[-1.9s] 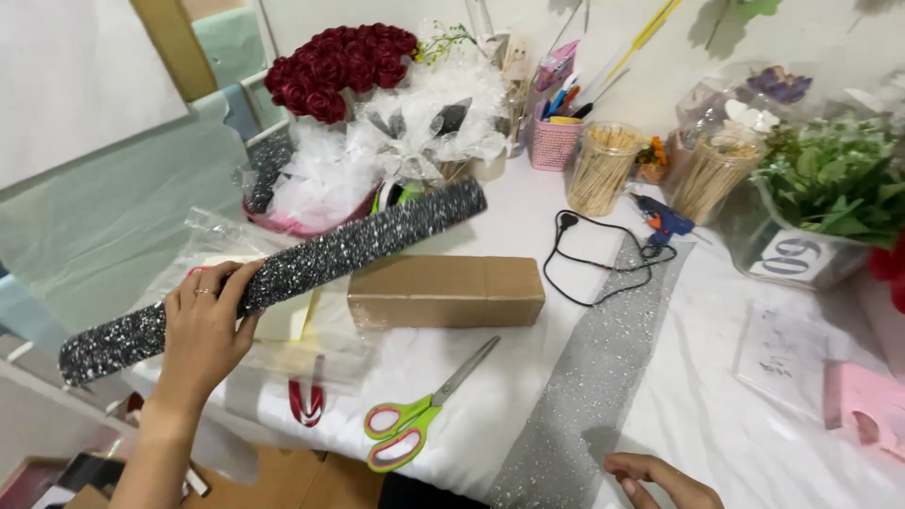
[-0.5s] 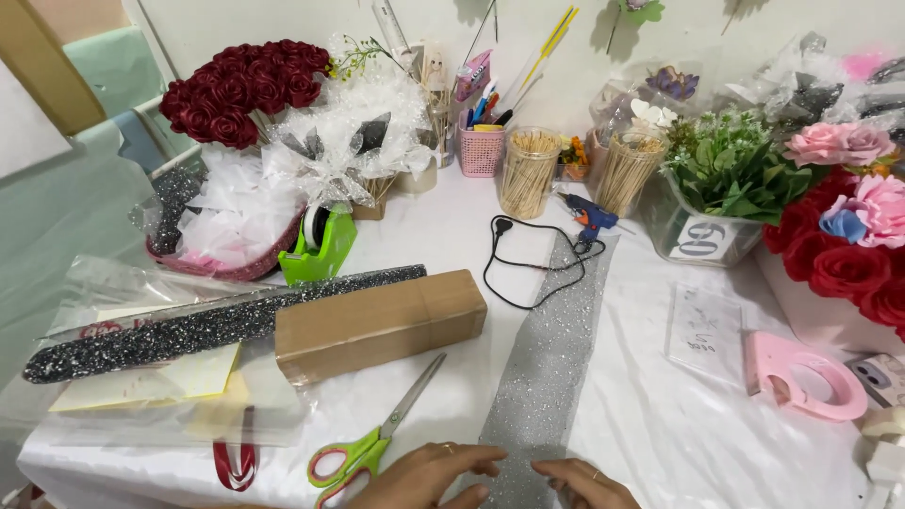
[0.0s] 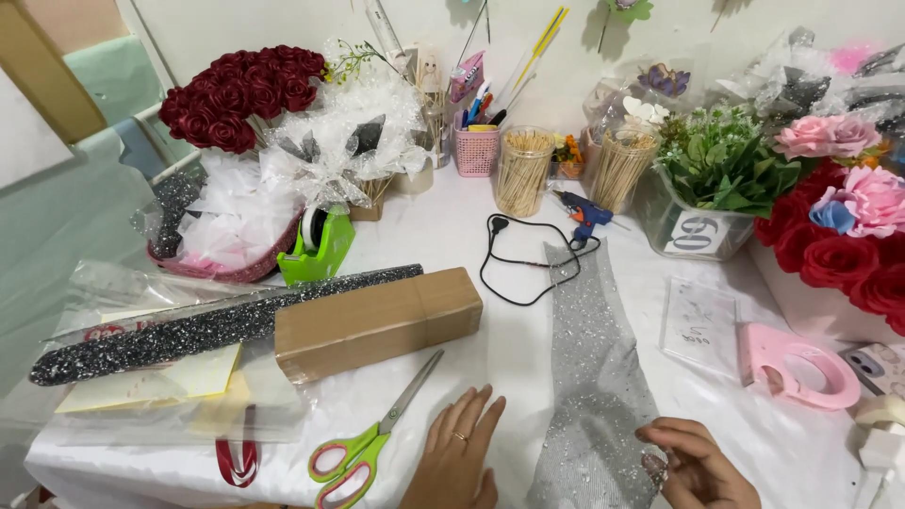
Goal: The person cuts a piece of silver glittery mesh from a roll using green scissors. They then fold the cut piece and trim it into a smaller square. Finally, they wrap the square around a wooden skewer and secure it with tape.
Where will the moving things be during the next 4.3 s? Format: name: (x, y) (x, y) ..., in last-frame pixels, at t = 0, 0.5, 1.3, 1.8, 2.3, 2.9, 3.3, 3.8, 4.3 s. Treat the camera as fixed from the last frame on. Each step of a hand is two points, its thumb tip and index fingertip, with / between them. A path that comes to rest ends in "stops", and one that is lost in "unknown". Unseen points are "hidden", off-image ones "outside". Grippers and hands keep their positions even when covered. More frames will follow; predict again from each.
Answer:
piece of silver glittery mesh: (597, 417) (590, 419) (578, 447) (566, 451) (564, 452) (561, 456) (563, 453) (542, 493) (507, 434)
left hand: (492, 478)/(503, 408) outside/(562, 501) (559, 459)/(550, 427) outside/(557, 487) outside outside outside (514, 451)/(496, 412) (409, 385)/(423, 387)
right hand: (658, 472)/(649, 437) (666, 500)/(634, 462) (612, 385)/(609, 375) (572, 370)/(570, 365) (553, 363)/(562, 370) (551, 367)/(570, 338) (554, 367)/(563, 359) (529, 437)/(527, 438) (612, 455)/(610, 454)

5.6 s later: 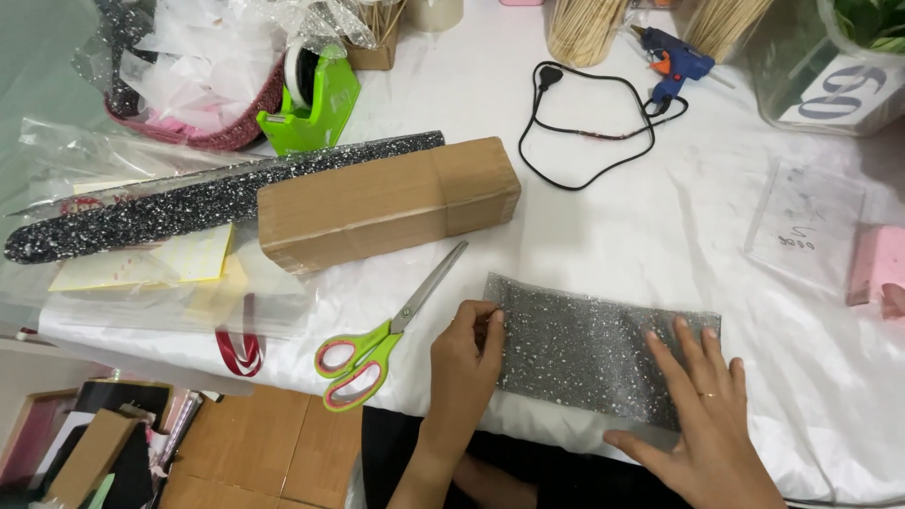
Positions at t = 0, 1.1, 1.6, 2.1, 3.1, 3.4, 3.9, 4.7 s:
green-handled scissors: (389, 331) (389, 331) (389, 331) (389, 331) (389, 331) (389, 331) (392, 330) (640, 424)
left hand: (497, 316)/(499, 316) (484, 311)/(490, 307) (480, 313)/(489, 307) (478, 314)/(486, 292) (573, 342)/(565, 295) (575, 344)/(568, 295) (410, 319)/(394, 303) (649, 433)/(642, 412)
right hand: (617, 431)/(655, 334) (714, 414)/(698, 374) (712, 413)/(686, 376) (711, 418)/(679, 384) (611, 363)/(635, 306) (636, 363)/(663, 311) (672, 368)/(684, 322) outside/(579, 468)

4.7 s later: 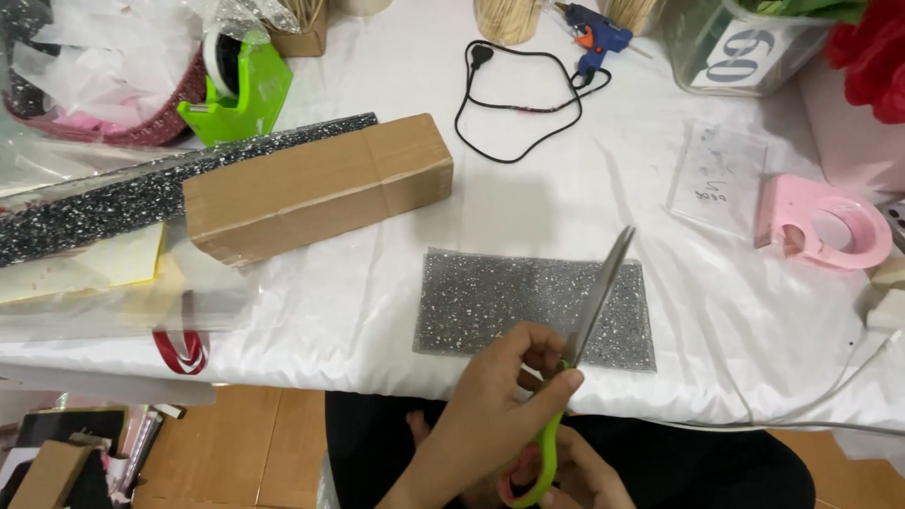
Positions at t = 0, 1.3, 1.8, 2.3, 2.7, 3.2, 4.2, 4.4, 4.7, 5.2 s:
green-handled scissors: (568, 370) hidden hidden (667, 454) (659, 411) (654, 403) (651, 410) (651, 410) (652, 412) (666, 386)
left hand: (574, 376)/(569, 360) (647, 320)/(628, 271) (647, 321)/(627, 270) (646, 319)/(628, 268) (647, 317)/(634, 267) (645, 317)/(629, 271) (633, 314)/(627, 270) stops

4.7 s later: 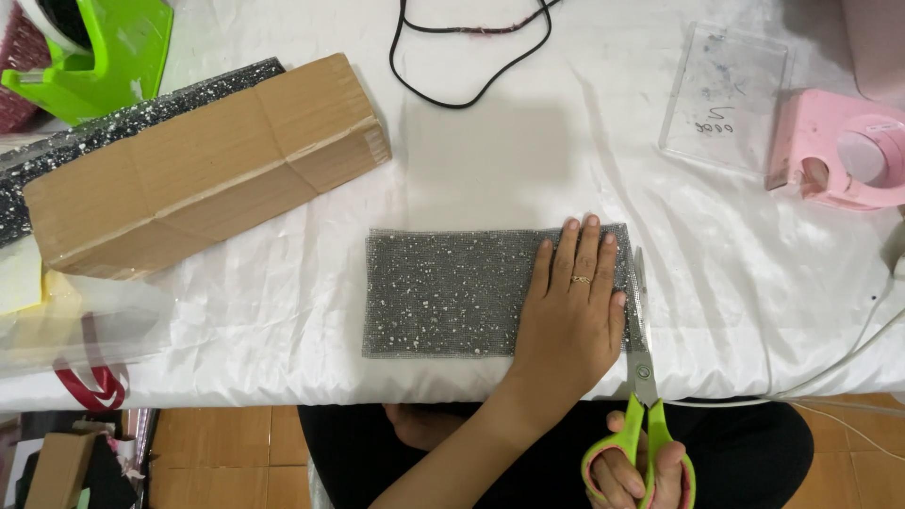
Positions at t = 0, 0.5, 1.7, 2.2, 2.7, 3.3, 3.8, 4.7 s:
green-handled scissors: (643, 385) (658, 370) (640, 339) (644, 332) (646, 329) (651, 314) (700, 246) (680, 243)
left hand: (620, 291)/(612, 236) (618, 293)/(613, 237) (614, 293)/(613, 238) (616, 294)/(616, 239) (619, 296)/(618, 239) (619, 295)/(619, 241) (548, 267)/(557, 210) (504, 339)/(503, 286)
right hand: (683, 448)/(613, 421) (701, 422)/(615, 405) (662, 382)/(599, 374) (665, 364)/(604, 366) (658, 364)/(606, 366) (658, 346)/(612, 355) (697, 299)/(722, 286) (617, 339)/(650, 352)

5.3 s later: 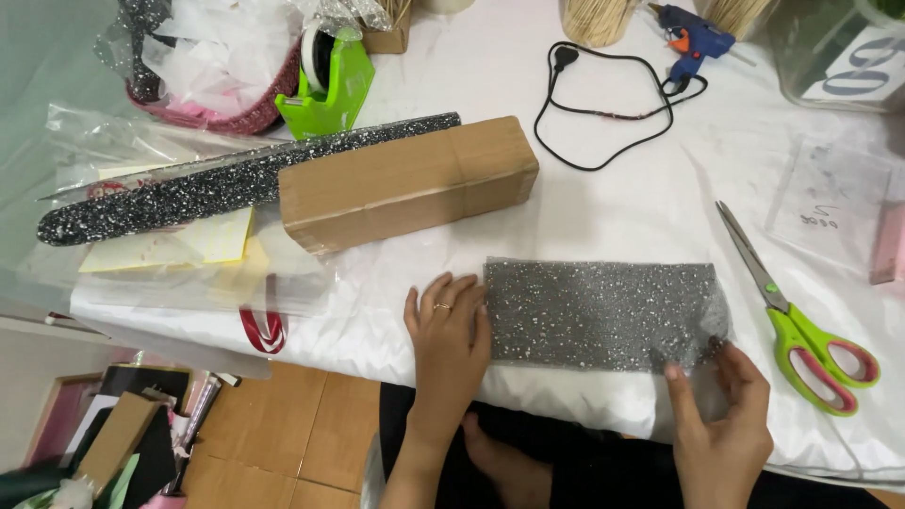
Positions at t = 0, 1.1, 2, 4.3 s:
piece of silver glittery mesh: (602, 314) (566, 316) stops
green-handled scissors: (785, 311) (785, 311) (785, 311) (662, 472)
left hand: (483, 309)/(493, 289) (524, 331)/(519, 306) (520, 318)/(524, 273) (605, 312)/(587, 261)
right hand: (680, 370)/(732, 350) (581, 366)/(571, 338) (575, 379)/(547, 347) (644, 493)/(618, 491)

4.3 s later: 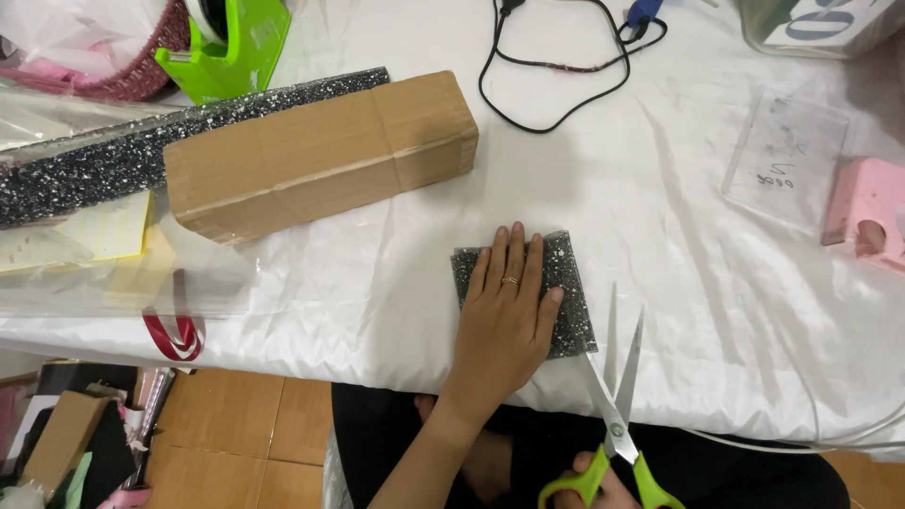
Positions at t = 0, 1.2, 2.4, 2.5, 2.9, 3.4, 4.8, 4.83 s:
green-handled scissors: (619, 441) (604, 387) (590, 345) (591, 344) (589, 324) (594, 326) (644, 260) (644, 257)
green tape dispenser: (226, 49) (226, 49) (226, 49) (226, 49) (226, 49) (226, 49) (236, 30) (236, 30)
left hand: (557, 292)/(538, 236) (559, 295)/(552, 244) (562, 298)/(555, 247) (562, 299)/(555, 247) (563, 300)/(557, 250) (566, 301)/(562, 251) (243, 70)/(180, 68) (242, 69)/(181, 69)
right hand: (603, 460)/(577, 461) (671, 448)/(578, 419) (634, 371)/(561, 377) (632, 370)/(562, 376) (625, 337)/(555, 354) (609, 341)/(561, 368) (663, 292)/(675, 277) (662, 292)/(674, 277)

